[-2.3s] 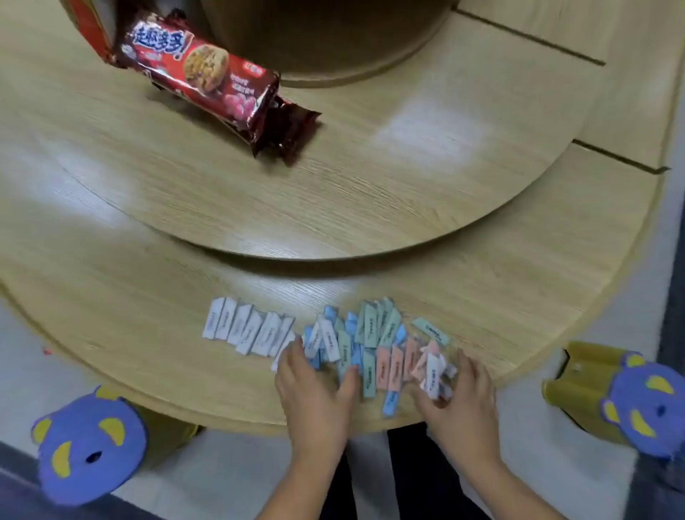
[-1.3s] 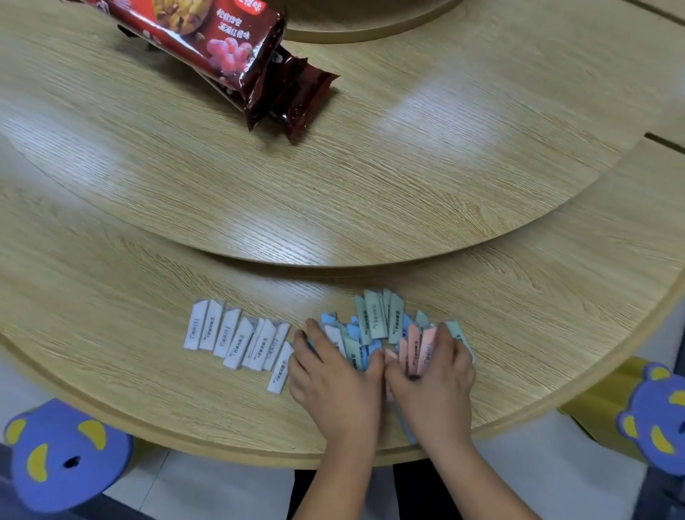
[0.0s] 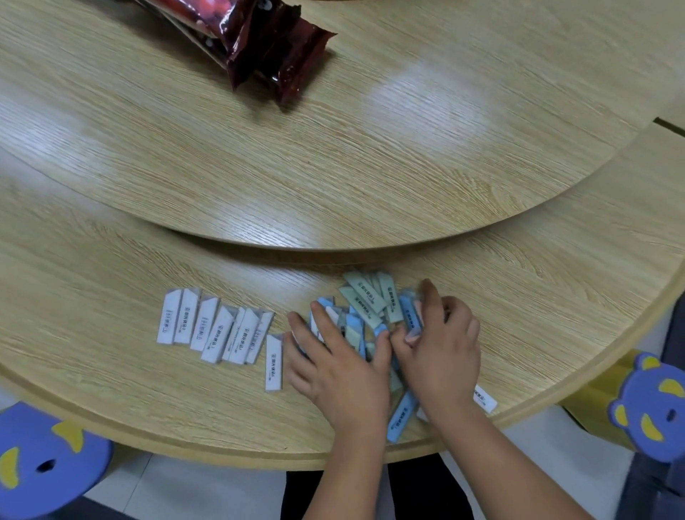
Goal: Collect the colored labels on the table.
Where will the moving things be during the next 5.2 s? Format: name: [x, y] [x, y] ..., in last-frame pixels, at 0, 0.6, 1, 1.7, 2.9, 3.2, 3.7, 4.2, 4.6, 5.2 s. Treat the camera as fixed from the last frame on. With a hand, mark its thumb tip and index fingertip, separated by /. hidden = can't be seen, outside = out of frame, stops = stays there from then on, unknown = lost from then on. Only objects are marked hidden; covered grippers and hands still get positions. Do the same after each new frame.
bunch of pastel colored labels: [372, 327] [371, 319] [380, 316] [384, 325] [440, 327] [516, 328] outside outside outside outside
left hand: [383, 331]/[315, 311] [386, 335]/[321, 307] [380, 328]/[351, 302] [388, 340]/[377, 314] [427, 337]/[420, 320] [503, 342]/[496, 320] outside outside outside outside
right hand: [399, 327]/[429, 286] [399, 329]/[412, 291] [391, 324]/[398, 306] [389, 332]/[393, 309] [447, 338]/[455, 298] [520, 346]/[522, 304] outside outside outside outside

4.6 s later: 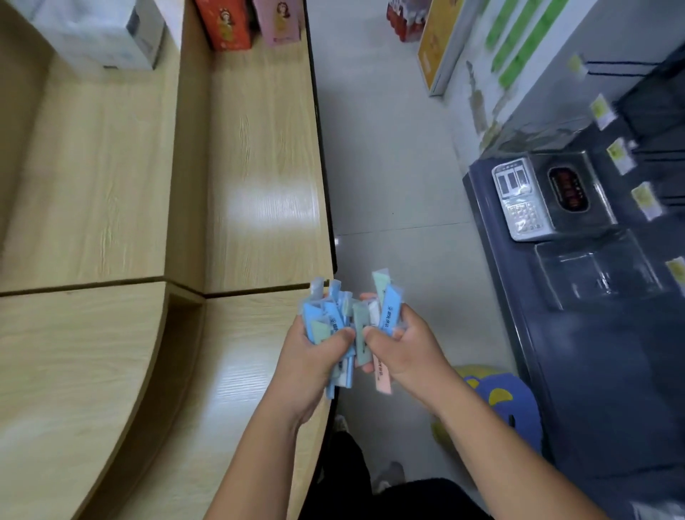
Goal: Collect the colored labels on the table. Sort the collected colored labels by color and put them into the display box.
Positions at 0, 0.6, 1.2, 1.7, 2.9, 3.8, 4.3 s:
bunch of pastel colored labels: [352, 324] [341, 145] [251, 81] [226, 90] [230, 125] [240, 127] [243, 125]
left hand: [347, 331]/[355, 315] [341, 137]/[339, 128] [250, 77]/[239, 61] [226, 86]/[215, 91] [239, 125]/[221, 139] [226, 148]/[217, 162] [234, 154]/[233, 164]
right hand: [362, 329]/[359, 300] [348, 138]/[336, 116] [254, 69]/[240, 64] [227, 78]/[213, 78] [236, 116]/[217, 111] [240, 109]/[223, 106] [230, 140]/[217, 144]

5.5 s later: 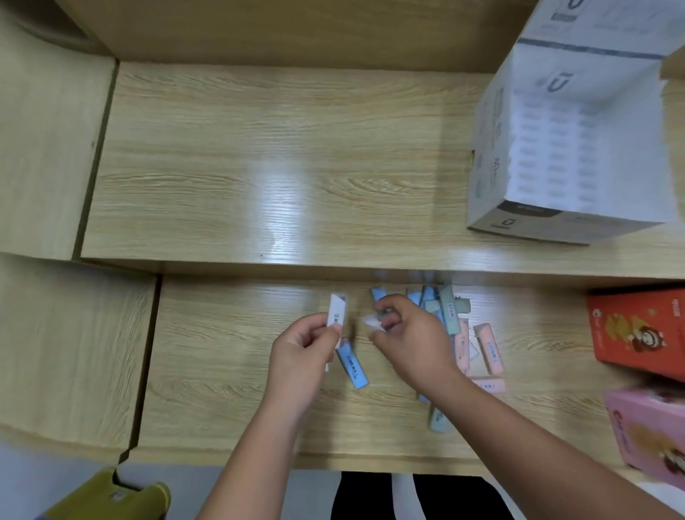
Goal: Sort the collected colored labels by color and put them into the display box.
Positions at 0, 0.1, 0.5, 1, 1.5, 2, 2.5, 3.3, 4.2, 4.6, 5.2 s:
white label: [374, 323] [392, 329] outside [548, 66] [528, 65] [513, 81] [519, 63] stops
white label: [336, 316] [339, 310] [462, 179] [485, 129] [496, 133] [498, 133] [537, 105] [524, 76] [505, 93] [498, 97] [499, 94]
left hand: [337, 327]/[344, 321] [340, 321]/[345, 314] [509, 161]/[530, 148] [520, 94]/[541, 88] [538, 83]/[547, 83] [541, 88]/[551, 82] [580, 75]/[590, 68] [522, 129]/[545, 46] [503, 143]/[524, 70] [505, 141]/[523, 68] [444, 196]/[451, 182]
right hand: [373, 330]/[374, 312] [384, 323]/[387, 310] outside [565, 49]/[570, 34] [544, 47]/[543, 33] [528, 60]/[519, 65] [608, 22]/[592, 25] [564, 35]/[567, 20] [544, 57]/[542, 39] [541, 71]/[549, 46] outside

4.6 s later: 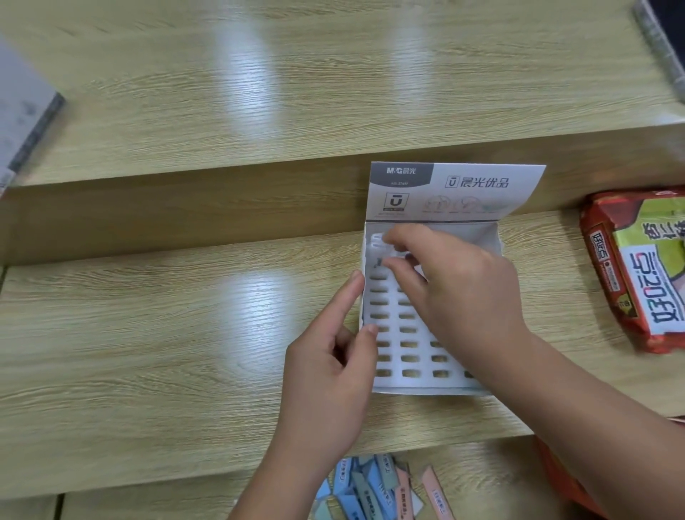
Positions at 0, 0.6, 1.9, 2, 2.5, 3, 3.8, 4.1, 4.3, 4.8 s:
blue label: hidden hidden [355, 516] [355, 512] [363, 519] [457, 504] [389, 257] [386, 262] stops
blue label: [316, 477] [316, 477] [316, 477] [316, 477] [318, 470] [339, 517] [382, 333] [383, 335] [387, 334] [394, 329]
left hand: [370, 331]/[364, 275] [306, 412]/[318, 387] [332, 497]/[310, 500] [324, 478]/[305, 498] [320, 471]/[310, 473] [339, 519]/[348, 494] [380, 317]/[396, 337] [384, 321]/[399, 334] [393, 323]/[404, 328] [411, 313]/[411, 315]
right hand: [392, 258]/[393, 238] [503, 369]/[490, 345] outside/[367, 499] outside/[372, 501] outside outside/[440, 455] [393, 256]/[394, 247] [394, 263]/[394, 247] [394, 267]/[397, 245] [420, 265]/[404, 276]

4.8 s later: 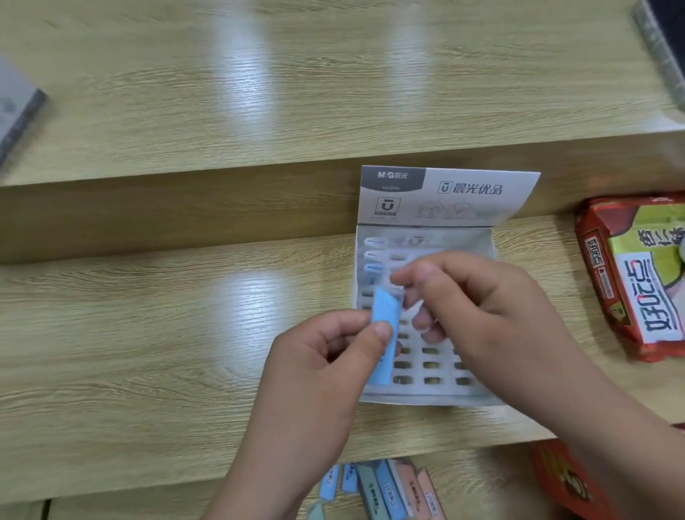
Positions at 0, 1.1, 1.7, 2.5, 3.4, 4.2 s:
blue label: [383, 337] [373, 285] stops
pink label: hidden hidden outside [410, 479] [437, 291] [382, 293]
green label: [370, 491] [370, 491] [370, 491] [368, 486] [373, 315] [365, 320]
left hand: [400, 322]/[400, 323] [360, 331]/[361, 310] outside [373, 484]/[370, 505] [377, 315]/[398, 314] [370, 319]/[383, 313]
right hand: [410, 272]/[394, 283] [383, 289]/[387, 276] outside [400, 484]/[411, 466] [448, 266]/[437, 289] [380, 303]/[384, 292]

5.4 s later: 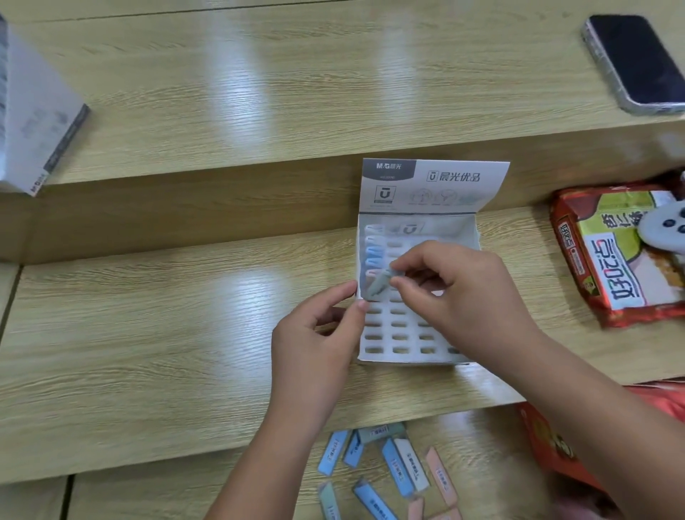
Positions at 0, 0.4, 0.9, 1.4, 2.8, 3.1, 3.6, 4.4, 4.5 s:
grayish white label: [411, 464] [411, 464] [411, 464] [411, 464] [457, 337] [386, 298] [379, 304] [378, 313] [378, 315]
blue label: [397, 467] [397, 467] [397, 467] [395, 467] [353, 375] [358, 339] [353, 342] [385, 323] [396, 312]
left hand: [361, 303]/[359, 282] [360, 302]/[360, 281] [348, 314]/[365, 323] [395, 470]/[389, 481] [357, 394]/[367, 370] [356, 338]/[375, 339] [351, 334]/[364, 339] [384, 319]/[393, 322] [372, 323]/[376, 319]
right hand: [396, 280]/[395, 269] [384, 289]/[386, 285] [423, 305]/[400, 272] [422, 484]/[422, 460] [467, 325]/[464, 331] [393, 297]/[393, 290] [392, 303]/[385, 293] [383, 308]/[379, 300] [396, 293]/[395, 288]

